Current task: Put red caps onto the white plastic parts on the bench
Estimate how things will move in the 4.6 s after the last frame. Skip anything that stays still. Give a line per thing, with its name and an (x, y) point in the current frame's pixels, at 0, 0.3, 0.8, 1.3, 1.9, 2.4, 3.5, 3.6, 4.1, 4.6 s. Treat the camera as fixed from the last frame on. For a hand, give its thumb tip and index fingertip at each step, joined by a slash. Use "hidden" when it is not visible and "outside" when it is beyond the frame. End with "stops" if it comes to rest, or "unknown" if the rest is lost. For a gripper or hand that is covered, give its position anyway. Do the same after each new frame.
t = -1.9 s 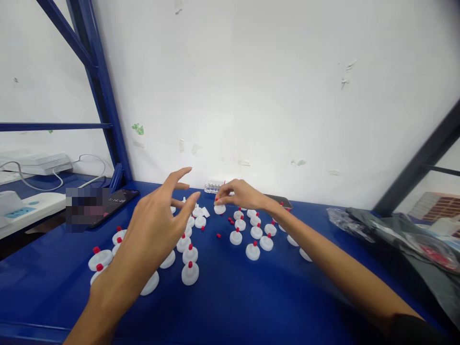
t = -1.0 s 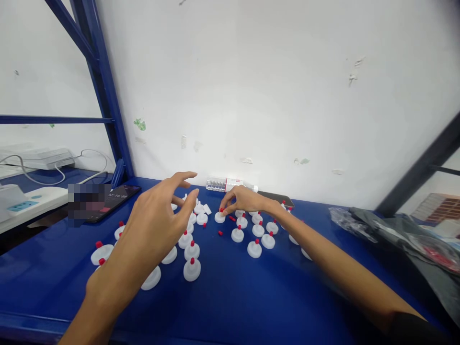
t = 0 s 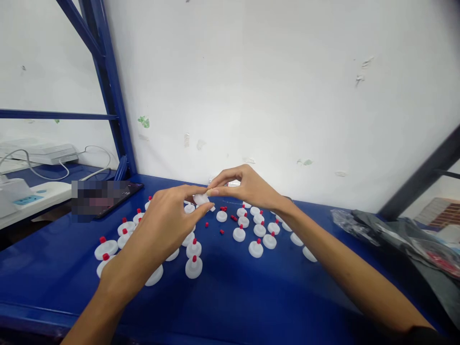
white plastic spout lid: (201, 199) (195, 196) (198, 198) (197, 195) (221, 196) (232, 213) (237, 214) stops
white plastic spout lid: hidden hidden hidden hidden (203, 205) (203, 205) (213, 193) (212, 194) (212, 196) (214, 200)
small red cap: hidden hidden hidden (207, 186) (225, 186) (232, 207) (238, 207) stops
left hand: (212, 199)/(210, 192) (209, 193)/(201, 187) (212, 197)/(204, 192) (211, 195)/(203, 183) (209, 187)/(200, 168) (199, 184)/(197, 175) (220, 198)/(213, 181) (220, 198)/(214, 183) (217, 199)/(210, 188) (219, 203)/(210, 192)
right hand: (212, 190)/(208, 193) (232, 209)/(234, 212) (236, 212)/(234, 216) (210, 185)/(207, 186) (222, 194)/(222, 192) (234, 213)/(234, 210) (214, 195)/(208, 192) (216, 192)/(207, 190) (242, 220)/(237, 223) (240, 216)/(235, 221)

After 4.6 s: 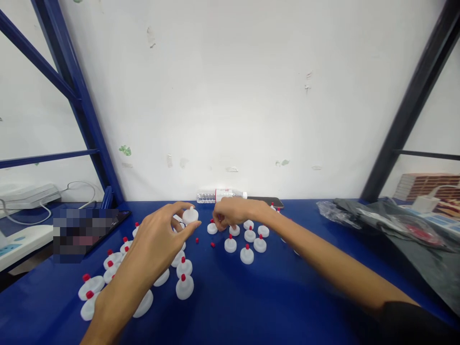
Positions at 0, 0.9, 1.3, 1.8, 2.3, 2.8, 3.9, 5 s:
white plastic spout lid: (190, 216) (190, 216) (193, 214) (212, 222) (220, 233) stops
white plastic spout lid: hidden hidden hidden (191, 224) (191, 224) (191, 224) (182, 214) (181, 216)
small red cap: hidden (203, 209) (200, 206) (211, 215) (220, 225) hidden (220, 227) (220, 227)
left hand: (200, 217)/(193, 208) (198, 218)/(193, 208) (202, 217)/(197, 207) (201, 210)/(191, 200) (193, 209)/(193, 213) (190, 208)/(192, 209) (194, 213)/(187, 205) (189, 216)/(182, 207)
right hand: (227, 226)/(223, 232) (204, 211)/(197, 206) (202, 206)/(198, 209) (210, 215)/(210, 222) (222, 225)/(219, 228) (203, 217)/(189, 215) (206, 200)/(193, 207) (219, 231)/(217, 232)

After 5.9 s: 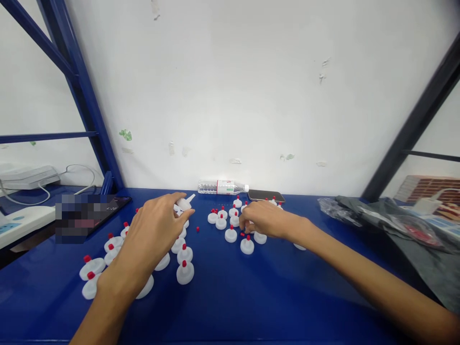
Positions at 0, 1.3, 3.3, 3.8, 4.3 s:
white plastic spout lid: (185, 204) (210, 216) (235, 212) stops
left hand: (192, 207)/(186, 196) (213, 222)/(216, 204) unknown
right hand: (251, 228)/(245, 233) (222, 218)/(219, 208) (225, 201)/(233, 212) (186, 208)/(183, 201) (196, 199)/(195, 196)

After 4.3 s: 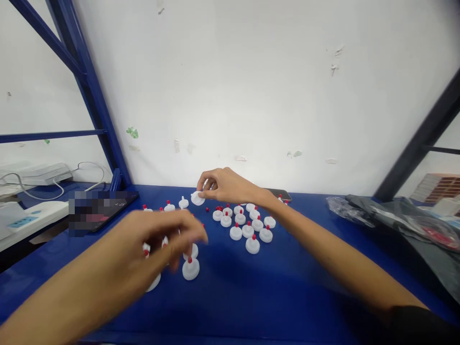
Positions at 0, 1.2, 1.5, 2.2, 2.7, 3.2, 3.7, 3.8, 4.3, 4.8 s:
white plastic spout lid: (198, 198) (187, 198) (190, 200) (190, 198) (190, 198) (217, 221) (217, 231) stops
white plastic spout lid: hidden (189, 220) (189, 220) (189, 220) (189, 220) (189, 220) (189, 220) (189, 220) (193, 220) (178, 196)
small red cap: hidden hidden hidden (194, 182) (192, 186) (214, 212) (218, 223) stops
left hand: (197, 228)/(194, 234) (202, 200)/(193, 193) (203, 203)/(195, 195) (200, 201)/(194, 192) (201, 201)/(195, 192) (199, 191)/(190, 177) (195, 191)/(193, 183) (194, 192)/(193, 185) (193, 194)/(193, 190) (189, 195)/(182, 187)
right hand: (200, 196)/(199, 193) (223, 206)/(223, 207) (227, 204)/(224, 207) (194, 182)/(193, 185) (192, 189)/(194, 187) (216, 221)/(214, 218) (203, 215)/(208, 212) (199, 211)/(198, 211) (200, 213)/(196, 218) (195, 193)/(193, 194)

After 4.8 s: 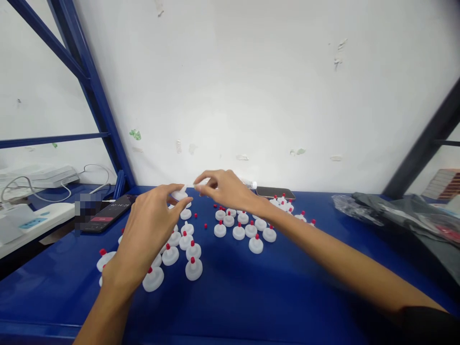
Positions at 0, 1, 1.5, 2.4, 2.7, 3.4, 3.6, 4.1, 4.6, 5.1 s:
white plastic spout lid: (180, 196) (188, 201) (204, 208) (206, 227) stops
white plastic spout lid: (185, 214) hidden hidden (191, 213) (193, 196) (186, 190) (187, 193) (187, 194) (190, 200) (194, 202)
small red cap: (206, 225) (195, 194) (200, 205) (207, 219) stops
left hand: (191, 194)/(184, 187) (198, 203)/(197, 190) (204, 205)/(195, 182) (187, 209)/(190, 213) (204, 196)/(199, 179) (196, 189)/(194, 180) (196, 192)/(196, 181) (196, 195)/(190, 170) (198, 201)/(194, 174) (202, 207)/(198, 173)
right hand: (197, 192)/(195, 193) (198, 195)/(197, 195) (203, 202)/(200, 209) (198, 209)/(197, 204) (195, 194)/(194, 196) (224, 201)/(222, 205) (224, 206)/(223, 209) (228, 208)/(226, 210) (214, 183)/(209, 178) (196, 201)/(195, 200)

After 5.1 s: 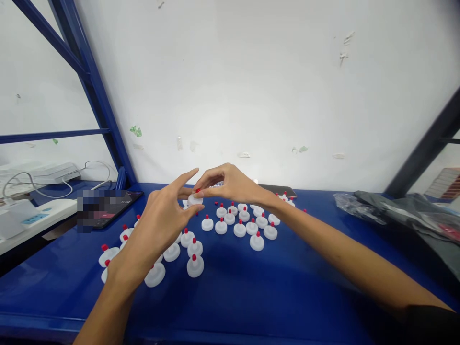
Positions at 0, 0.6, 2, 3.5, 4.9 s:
white plastic spout lid: (195, 199) (208, 239) stops
white plastic spout lid: (188, 211) (188, 211) (173, 192) (194, 193) (193, 208)
small red cap: (197, 191) (207, 230) stops
small red cap: hidden hidden hidden (195, 183) (192, 200)
left hand: (203, 204)/(199, 170) (187, 183)/(182, 167) (181, 196)/(180, 181) (193, 186)/(186, 178) (153, 179)/(152, 174)
right hand: (197, 198)/(196, 197) (211, 237)/(208, 236) (214, 204)/(215, 203) (196, 187)/(197, 185) (175, 182)/(175, 182)

